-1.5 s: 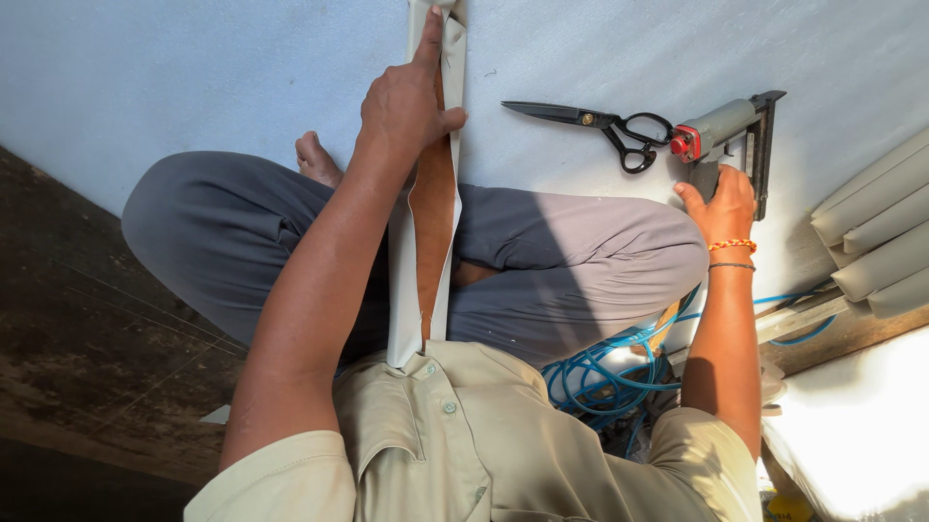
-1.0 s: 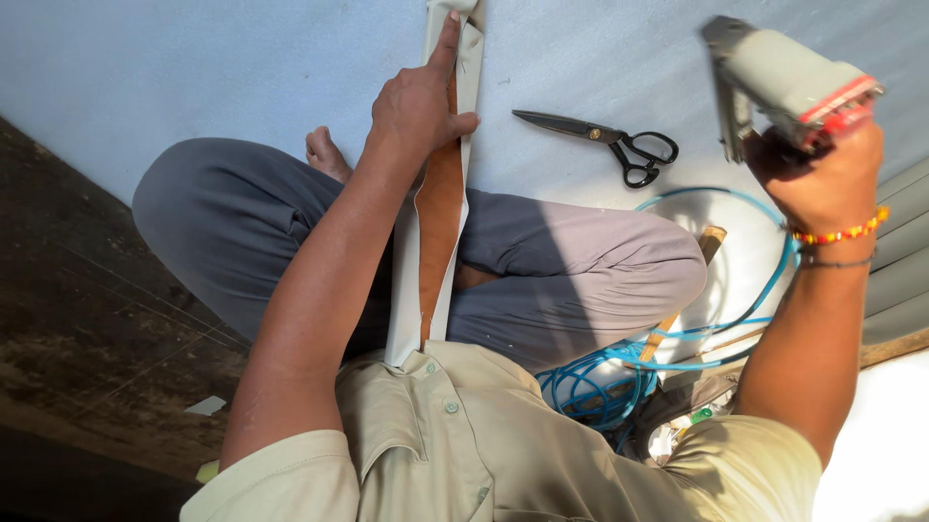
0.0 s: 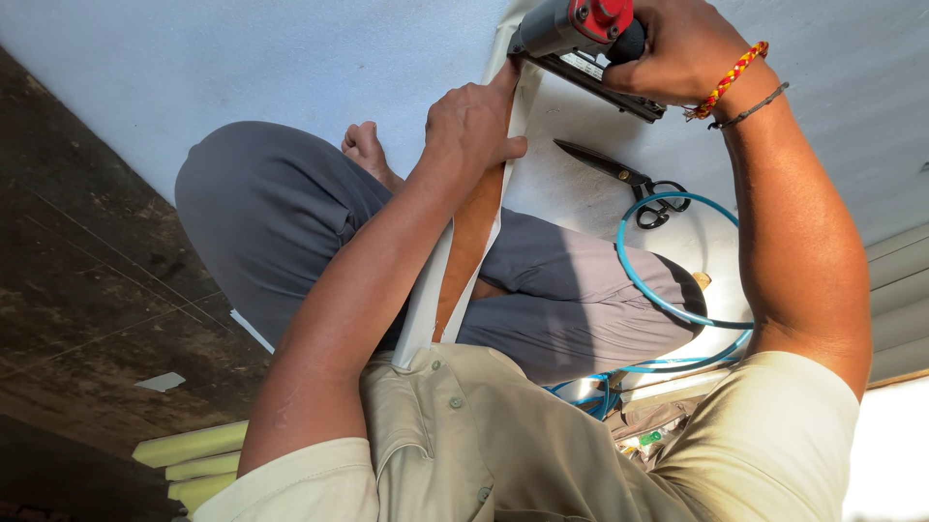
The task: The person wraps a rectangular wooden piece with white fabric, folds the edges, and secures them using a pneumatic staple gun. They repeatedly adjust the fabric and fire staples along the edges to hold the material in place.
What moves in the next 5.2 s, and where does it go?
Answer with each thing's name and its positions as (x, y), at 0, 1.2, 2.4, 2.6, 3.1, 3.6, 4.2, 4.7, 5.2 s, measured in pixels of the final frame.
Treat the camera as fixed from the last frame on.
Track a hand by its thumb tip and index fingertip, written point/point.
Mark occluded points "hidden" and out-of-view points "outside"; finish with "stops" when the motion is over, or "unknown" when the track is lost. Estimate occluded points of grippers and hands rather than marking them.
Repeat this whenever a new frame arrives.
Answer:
wooden piece wrapped in white fabric: (476, 200) (476, 181) outside outside (566, 172) (484, 151) (476, 133) (477, 151) (470, 160)
gray and red pneumatic staple gun: (584, 41) (750, 123) (745, 141) stops
left hand: (512, 148)/(512, 48) (486, 136)/(443, 103) (553, 449)/outside (620, 447)/(736, 380) (597, 227)/(562, 81) (508, 129)/(496, 55) (479, 93)/(449, 58) (474, 108)/(450, 126) (465, 103)/(452, 136)
right hand: (614, 80)/(609, 29) (698, 196)/(722, 177) outside outside (642, 161)/(649, 115) (557, 104)/(547, 91) (517, 140)/(489, 117) (448, 199)/(508, 151) (422, 217)/(497, 178)

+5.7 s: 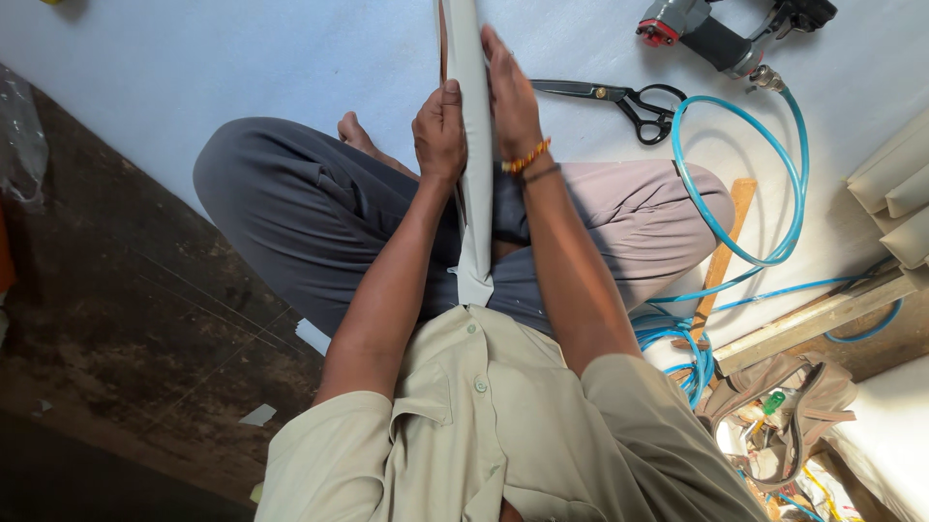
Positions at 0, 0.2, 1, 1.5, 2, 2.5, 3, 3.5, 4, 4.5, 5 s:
wooden piece wrapped in white fabric: (473, 138) (475, 131) (465, 122) (475, 112) (471, 110) (485, 112) (481, 118) (492, 114) (497, 117) (505, 120) (505, 118)
gray and red pneumatic staple gun: (726, 20) (726, 20) (726, 20) (726, 20) (726, 20) (726, 20) (726, 20) (724, 10) (687, 20) (508, 107) (486, 104)
left hand: (449, 86)/(458, 121) (451, 82)/(461, 118) (442, 71)/(458, 103) (443, 34)/(454, 83) (439, 48)/(454, 91) (456, 47)/(468, 88) (453, 53)/(465, 89) (481, 44)/(476, 83) (492, 43)/(486, 75) (502, 40)/(494, 66) (499, 35)/(493, 67)
right hand: (502, 47)/(487, 22) outside (456, 81)/(473, 29) (493, 85)/(480, 54) (446, 135)/(488, 55) (461, 138)/(497, 79) (469, 160)/(495, 76) (708, 69)/(743, 22) (722, 57)/(714, 28) (568, 124)/(551, 87) (559, 124)/(543, 85)

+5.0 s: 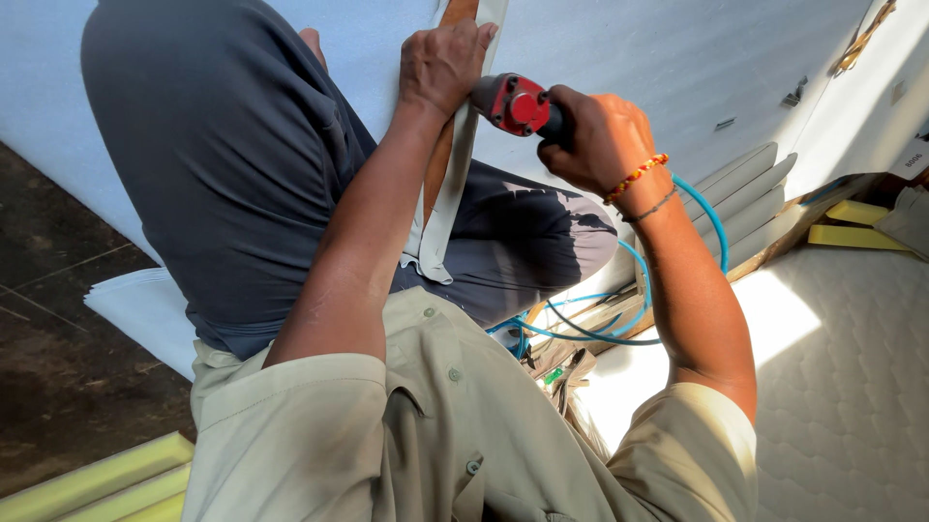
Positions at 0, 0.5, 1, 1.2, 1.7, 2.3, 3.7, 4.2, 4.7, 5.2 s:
wooden piece wrapped in white fabric: (464, 104) (461, 84) (450, 77) (445, 89) (432, 89) (427, 111) (427, 127) (446, 123) (444, 128) (450, 117)
gray and red pneumatic staple gun: (523, 109) (638, 95) (683, 186) (683, 186) (683, 186) (683, 186) (683, 186) (683, 186) (601, 143) (637, 123)
left hand: (492, 21)/(468, 46) (484, 13)/(459, 42) (476, 0)/(446, 35) (466, 12)/(439, 49) (426, 102)/(406, 119) (418, 99)/(406, 119) (418, 108)/(400, 133) (422, 110)/(408, 128) (444, 116)/(423, 139) (455, 112)/(435, 141)
right hand: (554, 148)/(551, 106) (606, 124)/(644, 93) (455, 134)/(494, 93) (404, 154)/(473, 103) (387, 180)/(446, 123) (489, 88)/(475, 63) (426, 142)/(454, 95) (402, 193)/(447, 137) (598, 161)/(624, 145) (645, 156)/(654, 138)

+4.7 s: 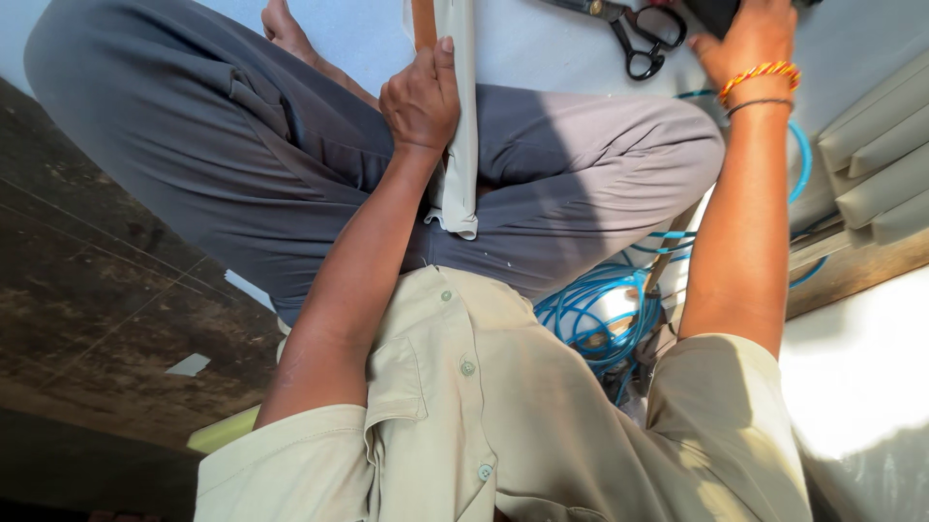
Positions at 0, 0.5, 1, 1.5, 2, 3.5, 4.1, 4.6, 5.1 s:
wooden piece wrapped in white fabric: (454, 58) (458, 43) (459, 43) (465, 41) (456, 36) (429, 49) (439, 59) (447, 60) (465, 71)
gray and red pneumatic staple gun: (718, 12) outside (504, 30) outside outside (699, 41) (699, 41) (699, 41) hidden
left hand: (445, 43)/(440, 79) (458, 34)/(453, 77) (462, 35)/(460, 62) (459, 33)/(460, 69) (447, 30)/(447, 63) (389, 1)/(418, 47) (402, 28)/(421, 74) (412, 28)/(426, 69) (445, 34)/(443, 63)
right hand: (704, 39)/outside (752, 1)/outside (533, 77)/(531, 23) outside (659, 33)/outside (412, 167)/(467, 86) (432, 160)/(460, 72) (435, 167)/(447, 89) unknown

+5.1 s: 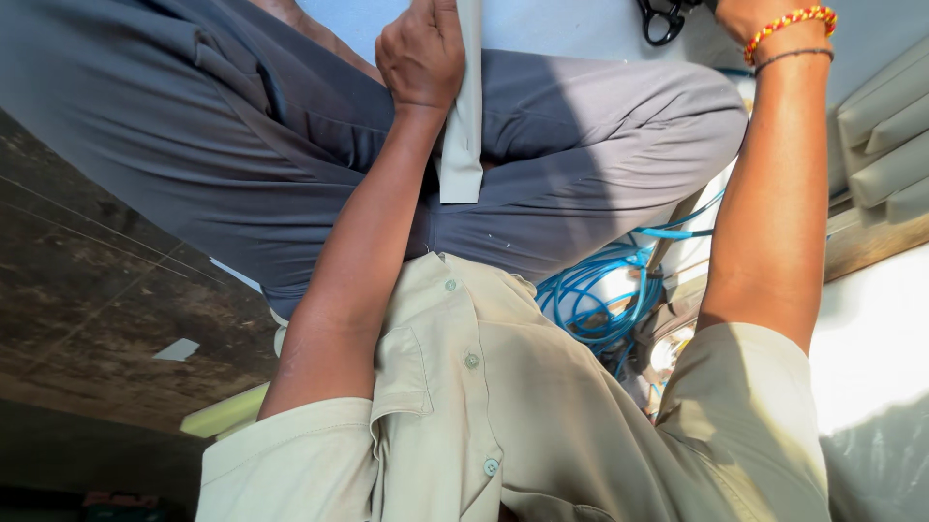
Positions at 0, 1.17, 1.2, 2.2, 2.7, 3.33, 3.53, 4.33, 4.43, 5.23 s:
wooden piece wrapped in white fabric: (464, 36) (476, 26) (476, 25) (473, 66) outside outside (438, 1) (452, 4) outside outside
gray and red pneumatic staple gun: hidden (495, 97) (492, 97) (471, 24) outside outside outside outside outside outside
left hand: outside/(441, 26) outside outside outside outside/(439, 16) outside/(424, 12) outside/(416, 16) outside/(435, 17) outside/(437, 19) outside

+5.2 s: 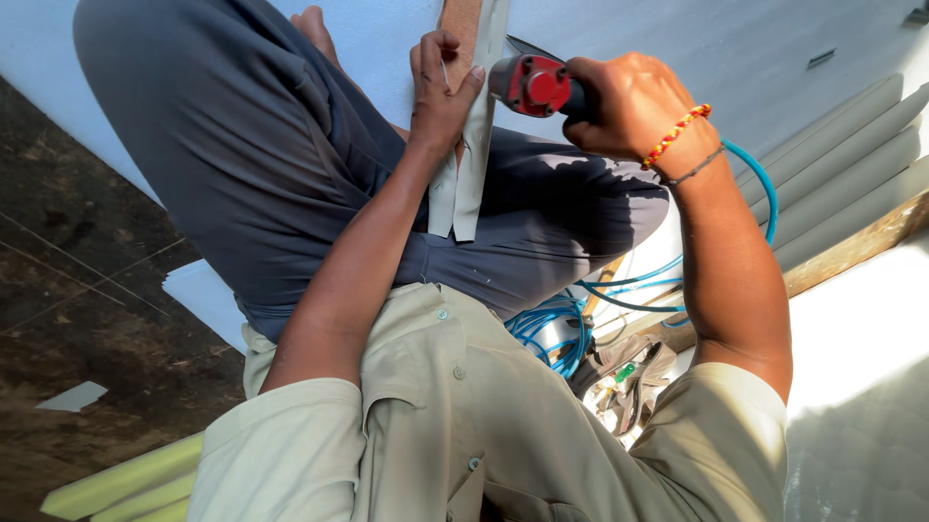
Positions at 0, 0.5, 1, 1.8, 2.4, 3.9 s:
wooden piece wrapped in white fabric: (467, 75) (472, 78) (467, 40) (444, 5) (443, 26) (464, 40)
gray and red pneumatic staple gun: (540, 87) (525, 70) (646, 15) (640, 35) (640, 35) (646, 4)
left hand: (478, 72)/(455, 41) (480, 71)/(457, 39) (479, 61)/(460, 20) outside outside outside
right hand: (580, 120)/(569, 70) (568, 106)/(562, 63) (615, 57)/(647, 20) (417, 96)/(470, 47) (429, 45)/outside (640, 53)/(656, 27)

